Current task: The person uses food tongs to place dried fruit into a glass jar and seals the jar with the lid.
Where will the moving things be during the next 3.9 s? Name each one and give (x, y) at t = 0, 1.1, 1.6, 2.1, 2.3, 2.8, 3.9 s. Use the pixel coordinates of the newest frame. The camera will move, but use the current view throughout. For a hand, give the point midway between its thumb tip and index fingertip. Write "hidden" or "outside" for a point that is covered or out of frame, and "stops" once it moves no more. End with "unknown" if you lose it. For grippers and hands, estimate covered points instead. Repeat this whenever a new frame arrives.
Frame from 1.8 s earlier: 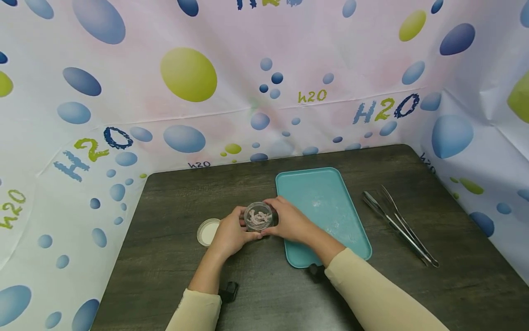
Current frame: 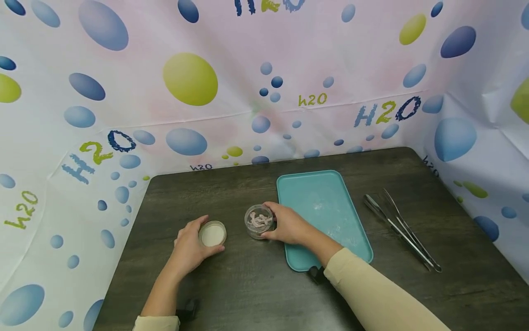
cream jar lid: (212, 234) (211, 235) (211, 236) (212, 234) (216, 232) (230, 227) (251, 226)
left hand: (216, 233) (209, 238) (208, 238) (210, 236) (213, 233) (228, 227) (252, 222)

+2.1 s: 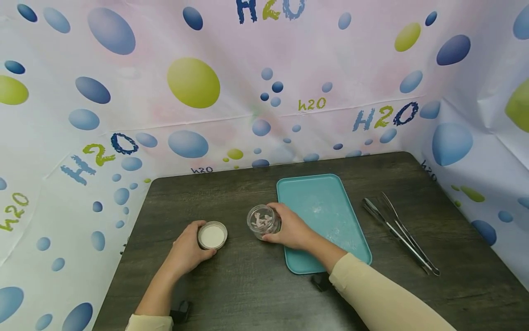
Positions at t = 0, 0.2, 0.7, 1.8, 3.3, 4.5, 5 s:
glass jar with dried fruit: (264, 222) (265, 221) (266, 222) (266, 228) (266, 234) stops
cream jar lid: (212, 235) (216, 233) (230, 229) (251, 227) stops
left hand: (210, 237) (213, 235) (228, 228) (252, 223) (252, 229) (250, 222) (253, 229)
right hand: (263, 221) (265, 221) (265, 220) (261, 228) (260, 233) stops

